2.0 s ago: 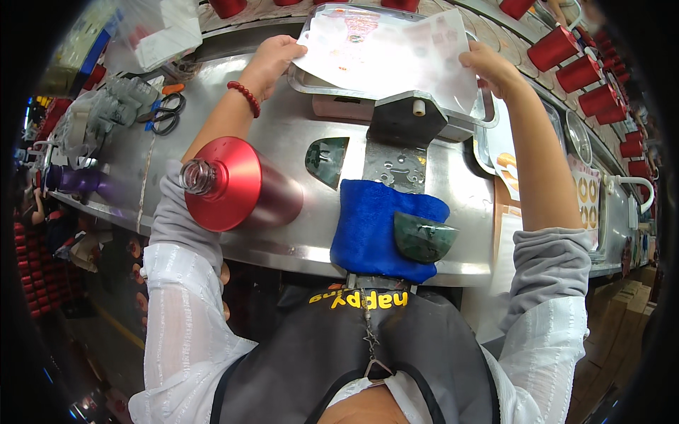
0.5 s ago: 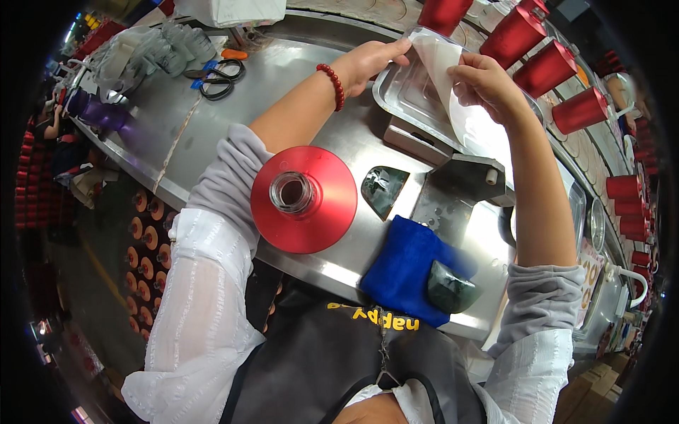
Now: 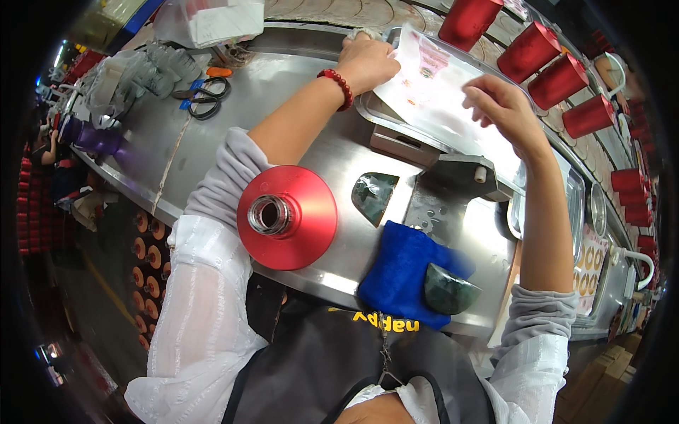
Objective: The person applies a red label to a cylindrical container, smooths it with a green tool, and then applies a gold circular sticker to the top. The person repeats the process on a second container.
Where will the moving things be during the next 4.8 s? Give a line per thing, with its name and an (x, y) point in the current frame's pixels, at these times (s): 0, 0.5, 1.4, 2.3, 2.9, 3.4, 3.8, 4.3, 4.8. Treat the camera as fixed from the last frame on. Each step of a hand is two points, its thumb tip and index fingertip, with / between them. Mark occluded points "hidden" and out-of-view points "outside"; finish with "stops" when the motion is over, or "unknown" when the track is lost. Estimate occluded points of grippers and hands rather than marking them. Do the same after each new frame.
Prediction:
mostly empty white decal backing sheet: (446, 95) (369, 56) (276, 128) stops
sheet with two gold ring stickers: (533, 224) (533, 224) (547, 220) (610, 315) (591, 333) (597, 328) stops
sheet with six gold ring stickers: (590, 270) (590, 270) (590, 270) (590, 270) (590, 270) (585, 268) (584, 266) (585, 278) (617, 292)
left hand: (392, 61)/(390, 61) (286, 27)/(293, 27) (71, 202)/(70, 169) (520, 291)/(523, 282) (518, 290)/(521, 283) (504, 284)/(509, 279) (500, 283)/(505, 279) (508, 289)/(514, 286) (506, 303)/(518, 300)
right hand: (467, 89)/(463, 92) (535, 155)/(531, 159) (552, 241)/(556, 234) (620, 345)/(626, 338) (594, 337)/(595, 336) (588, 279)/(582, 284) (583, 272)/(584, 269) (598, 272)/(598, 269) (641, 246)/(643, 235)

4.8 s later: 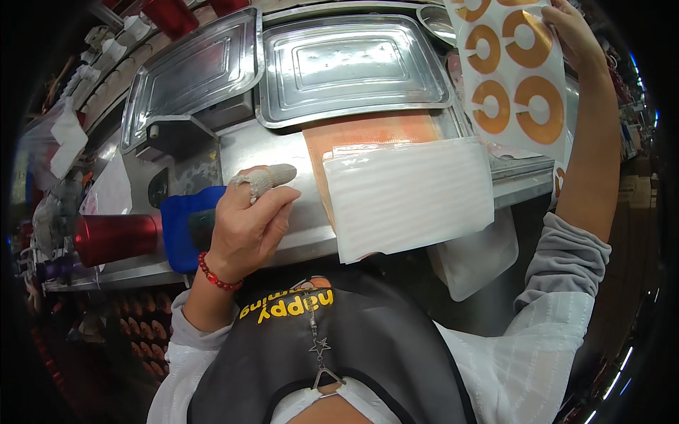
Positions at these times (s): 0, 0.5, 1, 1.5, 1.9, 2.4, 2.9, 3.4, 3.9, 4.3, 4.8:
sheet with six gold ring stickers: (509, 69) (349, 68) stops
full sheet of pink labels: (504, 101) (504, 101) (504, 101) (504, 101) (504, 101) (504, 101) (505, 99) (504, 103) (503, 92) (530, 93) (402, 118)
left hand: (286, 205)/(293, 192) (258, 220)/(263, 205) (256, 219)/(260, 206) (239, 216)/(247, 207) (236, 212)/(245, 202) (238, 214)/(247, 204) (240, 211)/(249, 203) (243, 211)/(252, 201) (251, 207)/(258, 198) (310, 153)/(323, 145) (338, 78)/(359, 93)
right hand: (534, 11)/outside (398, 37)/(394, 29) (387, 53)/(382, 30) (435, 54)/(430, 42) (539, 138)/(535, 138) (481, 139)/(490, 123) (490, 135)/(497, 128) (483, 139)/(494, 128) (527, 120)/(529, 115) (578, 78)/(583, 73) (374, 148)/(374, 139)

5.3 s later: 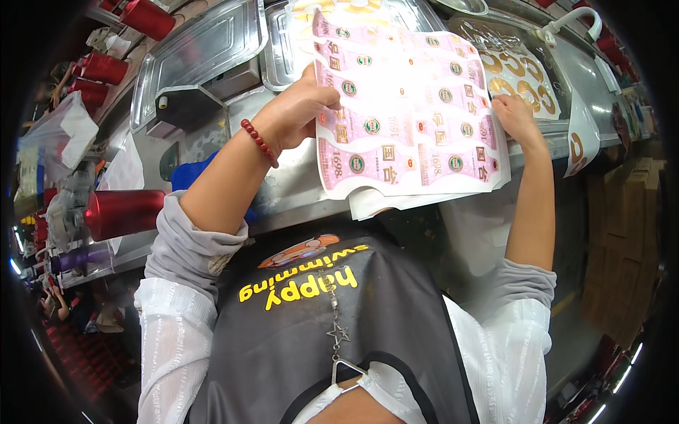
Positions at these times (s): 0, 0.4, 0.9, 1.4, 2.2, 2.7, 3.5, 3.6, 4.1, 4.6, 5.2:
full sheet of pink labels: (408, 111) (401, 103) (393, 94) (199, 40) (195, 63) stops
round steel bowl: (465, 4) (465, 4) (465, 4) (465, 4) (465, 4) (465, 4) (465, 4) outside outside outside outside
left hand: (338, 101)/(346, 73) (328, 91)/(338, 86) (308, 70)/(318, 61) (140, 54)/(143, 53) (126, 62)/(125, 62) (91, 44)/(93, 44) (129, 196)/(125, 165) (143, 193)/(138, 167) (186, 182)/(180, 160) (217, 190)/(211, 169) (196, 196)/(188, 176)
right hand: (492, 98)/(494, 103) (490, 94)/(488, 88) (499, 77)/(489, 55) outside (253, 46)/(239, 50) (247, 49)/(231, 53) outside (475, 7)/(492, 11) outside outside outside

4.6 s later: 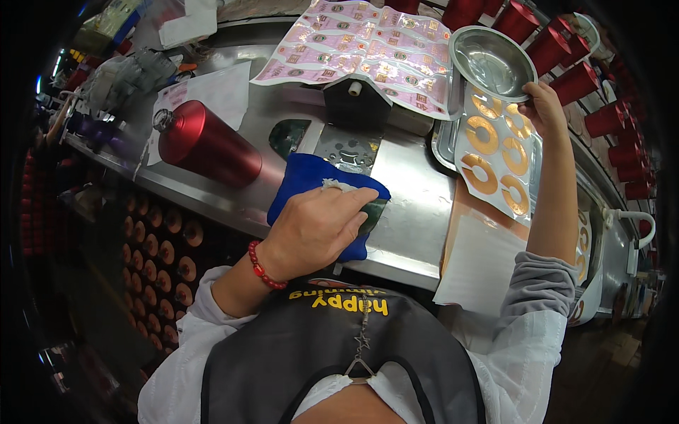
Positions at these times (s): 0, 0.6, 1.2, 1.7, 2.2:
full sheet of pink labels: (361, 51) (361, 51) (361, 51) (381, 49) (368, 51)
round steel bowl: (492, 63) (465, 41) (445, 22) (536, 71) (585, 155)
left hand: (361, 217)/(372, 196) (336, 206)/(346, 184) (335, 197)/(344, 178) (333, 20)/(331, 20) (359, 20)/(352, 17)
right hand: (525, 84)/(522, 85) (498, 49)/(497, 51) (489, 28)/(490, 11) (559, 102)/(555, 96) (590, 181)/(587, 177)

